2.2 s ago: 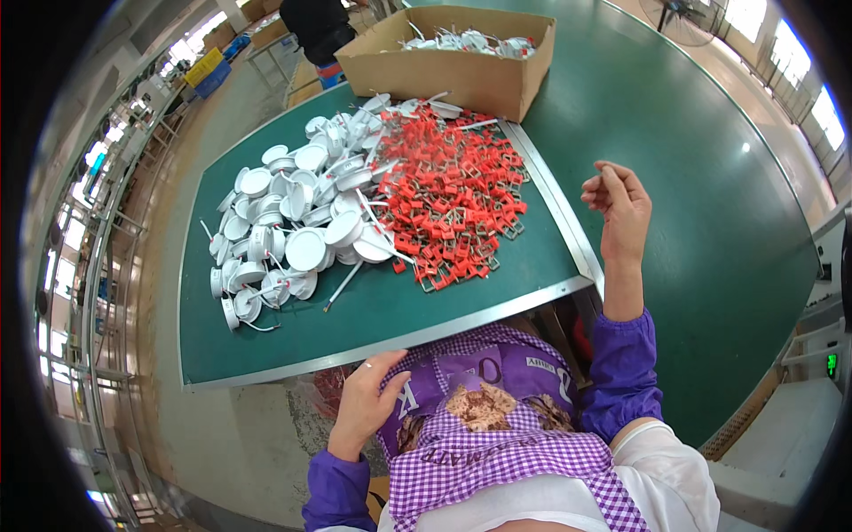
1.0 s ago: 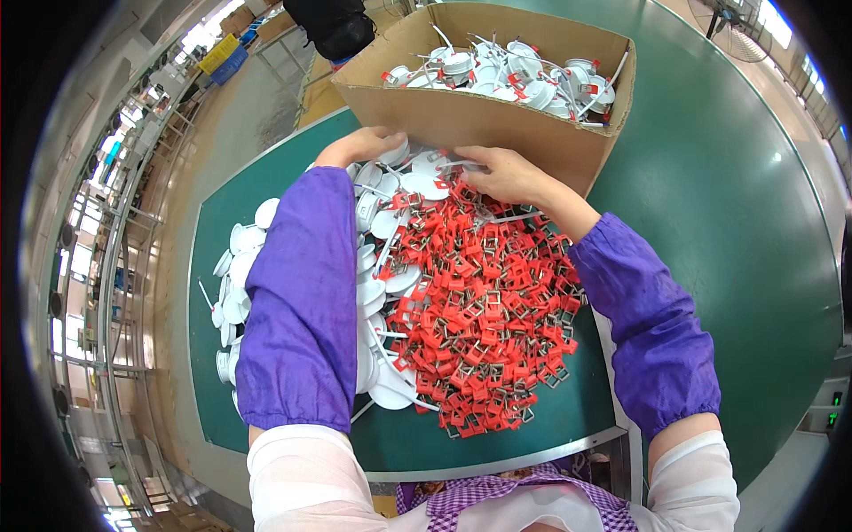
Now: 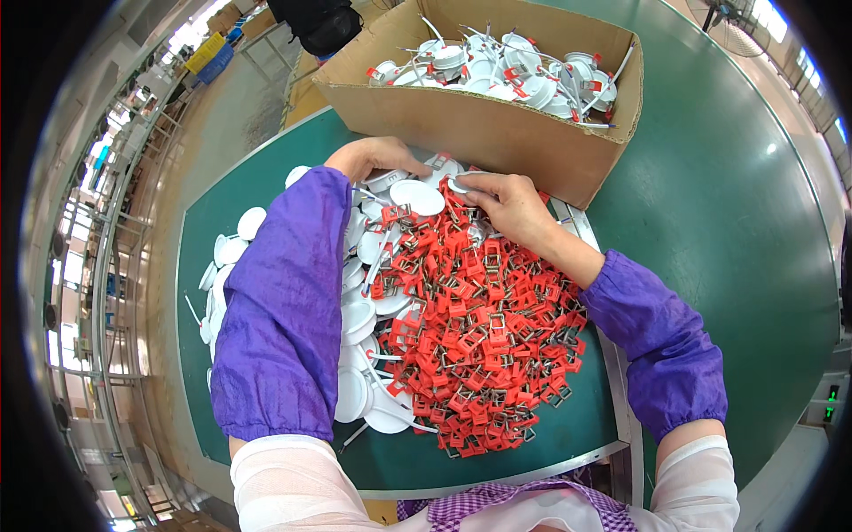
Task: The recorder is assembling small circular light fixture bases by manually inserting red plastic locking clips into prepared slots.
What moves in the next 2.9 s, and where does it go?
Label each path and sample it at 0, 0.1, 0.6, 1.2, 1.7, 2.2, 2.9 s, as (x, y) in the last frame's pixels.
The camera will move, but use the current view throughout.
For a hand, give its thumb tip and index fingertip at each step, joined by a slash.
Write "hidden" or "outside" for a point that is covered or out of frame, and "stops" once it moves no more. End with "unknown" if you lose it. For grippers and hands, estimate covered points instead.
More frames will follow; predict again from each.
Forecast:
bunch of white round light bases: (415, 178) (417, 179) (418, 185) (335, 201) (304, 288) stops
left hand: (432, 173)/(416, 178) (432, 176)/(421, 180) (435, 170)/(428, 171) (330, 172)/(335, 144) (289, 314)/(289, 270) (399, 162)/(404, 158) (503, 201)/(474, 175)
right hand: (468, 196)/(460, 183) (468, 195)/(461, 179) (462, 207)/(448, 191) (378, 281)/(346, 251) (379, 384)/(338, 334) (547, 86)/(579, 88) (548, 125)/(575, 127)

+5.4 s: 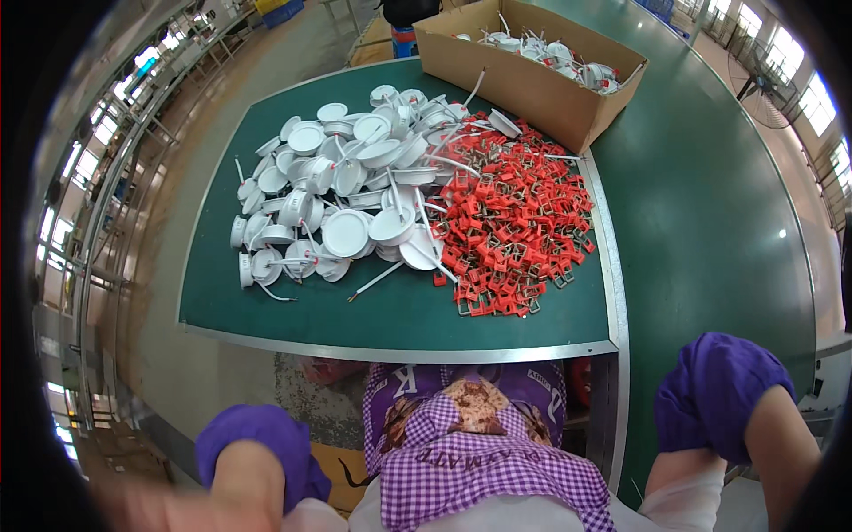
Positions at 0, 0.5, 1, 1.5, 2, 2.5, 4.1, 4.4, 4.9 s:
white round light base with cable: (391, 226) (391, 226) (346, 204) (376, 305) (407, 307) (420, 304) (424, 360) (381, 339) (399, 342)
red spring clip: hidden hidden hidden (441, 282) (454, 282) (439, 286) (446, 337) hidden hidden

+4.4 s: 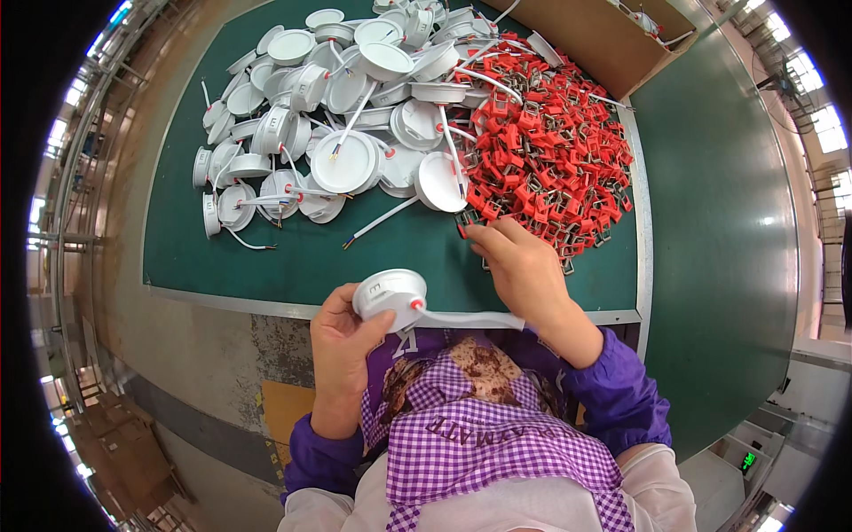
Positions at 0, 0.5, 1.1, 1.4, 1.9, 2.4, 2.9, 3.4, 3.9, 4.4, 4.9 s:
white round light base with cable: (390, 298) (414, 302) (431, 290) (423, 291) (417, 284) (415, 279) (419, 271) (423, 269) (424, 266) (441, 285) (462, 270)
red spring clip: hidden hidden hidden hidden hidden hidden hidden hidden hidden (411, 310) (427, 292)
red spring clip: (465, 226) (445, 233) (447, 249) (450, 248) (454, 246) (458, 244) (453, 256) (443, 247) (447, 245) (469, 262) (488, 242)
left hand: (392, 316)/(374, 285) (415, 313)/(411, 280) (440, 303)/(430, 274) (429, 307)/(420, 274) (423, 297)/(417, 269) (428, 291)/(415, 268) (437, 281)/(421, 262) (441, 277)/(423, 253) (441, 276)/(426, 256) (455, 302)/(446, 276) (471, 294)/(463, 257)
right hand: (480, 250)/(475, 230) (455, 236)/(461, 224) (458, 254)/(444, 221) (452, 283)/(423, 259) (449, 268)/(427, 244) (464, 242)/(460, 227) (459, 262)/(458, 257) (464, 269)/(458, 251) (464, 271)/(458, 251) (470, 291)/(467, 238) (487, 267)/(484, 235)

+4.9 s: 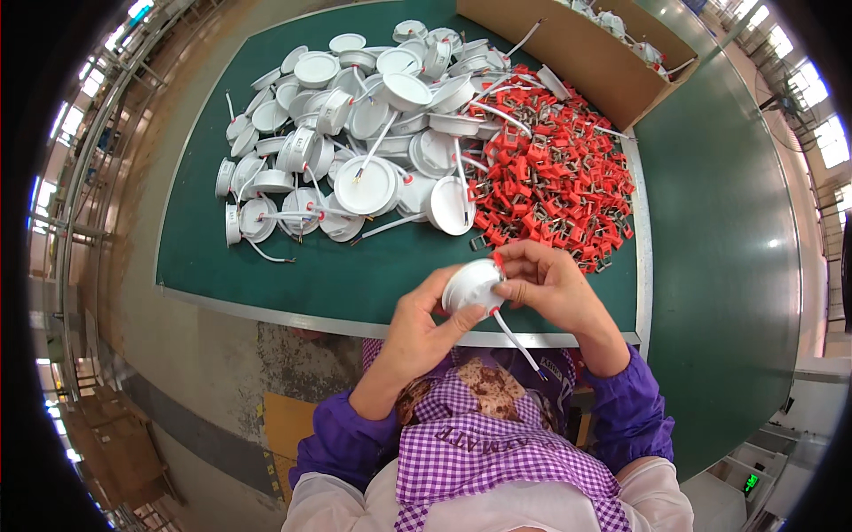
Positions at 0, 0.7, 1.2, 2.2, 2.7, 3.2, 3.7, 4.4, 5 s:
white round light base with cable: (451, 205) (451, 205) (385, 214) (427, 278) (437, 279) (433, 298) (419, 312) (402, 298) (416, 279)
red spring clip: hidden (506, 279) (493, 278) (463, 269) (466, 262) (465, 279) (447, 286) (368, 282) (380, 292)
red spring clip: hidden hidden hidden (484, 240) (484, 240) (484, 240) (484, 240) (466, 242) (455, 264)
left hand: (482, 310)/(475, 276) (438, 214)/(459, 187) (396, 232)/(383, 199) (441, 281)/(420, 264) (456, 285)/(438, 265) (450, 308)/(436, 286) (437, 324)/(422, 301) (371, 288)/(374, 278) (431, 292)/(417, 267)
right hand: (497, 286)/(495, 257) (515, 264)/(517, 258) (503, 305)/(500, 297) (479, 284)/(477, 267) (480, 288)/(477, 272) (472, 302)/(476, 279) (452, 308)/(452, 272) (479, 249)/(473, 238) (466, 270)/(470, 261)

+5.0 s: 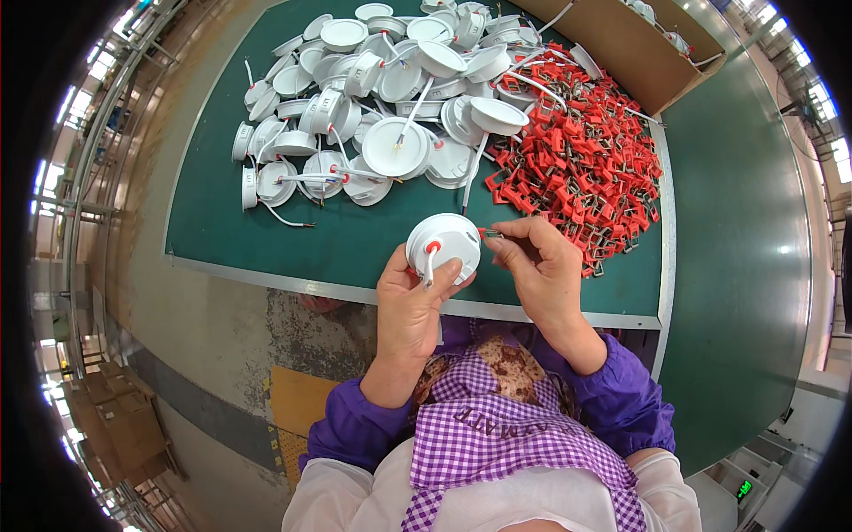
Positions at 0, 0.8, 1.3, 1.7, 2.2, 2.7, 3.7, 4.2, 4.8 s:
white round light base with cable: (443, 249) (453, 252) (455, 252) (458, 260) (443, 238) outside hidden hidden hidden
white round light base with cable: (498, 116) (498, 116) (498, 116) (498, 116) (498, 116) (498, 116) (445, 137) (501, 192) (441, 218)
red spring clip: (404, 262) (423, 276) (425, 277) (426, 284) (412, 262) hidden hidden hidden hidden
red spring clip: (486, 234) (484, 231) (486, 230) (489, 239) (467, 208) hidden hidden hidden hidden
red spring clip: hidden hidden hidden hidden hidden hidden (525, 134) (526, 181) (518, 185)
left hand: (458, 262)/(443, 237) (466, 268)/(452, 238) (467, 272)/(458, 245) (466, 277)/(454, 243) (455, 262)/(446, 233) (468, 136)/(494, 106) (431, 138)/(426, 117) (488, 193)/(491, 167) (425, 218)/(437, 202)
right hand: (495, 242)/(499, 232) (493, 261)/(495, 245) (492, 256)/(498, 248) (492, 269)/(492, 216) (471, 239)/(462, 208) (575, 44)/(566, 41) (530, 142)/(529, 139) (526, 183)/(516, 176) (483, 223)/(473, 215)

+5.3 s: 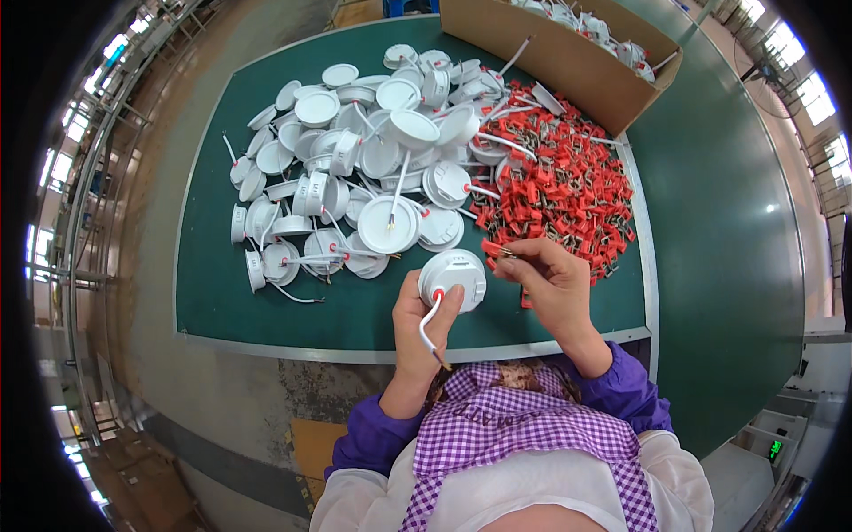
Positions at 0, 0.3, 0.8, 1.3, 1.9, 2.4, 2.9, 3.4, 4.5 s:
white round light base with cable: (453, 281) (459, 284) (466, 288) (469, 325) (453, 330) (397, 308) (402, 309) (439, 300) (457, 302)
red spring clip: (495, 249) (481, 265) (488, 267) (492, 303) (475, 309) (426, 303) (415, 337) hidden hidden
left hand: (456, 286)/(448, 270) (473, 289)/(455, 269) (480, 298)/(468, 272) (478, 335)/(472, 313) (466, 342)/(455, 316) (384, 314)/(387, 289) (401, 315)/(392, 290) (455, 303)/(442, 285) (477, 311)/(466, 290)
right hand: (507, 262)/(505, 245) (499, 280)/(495, 265) (505, 293)/(497, 277) (493, 329)/(494, 286) (491, 323)/(491, 290) (493, 281)/(500, 264) (463, 298)/(477, 277) (477, 285)/(481, 271) (491, 299)/(490, 289)

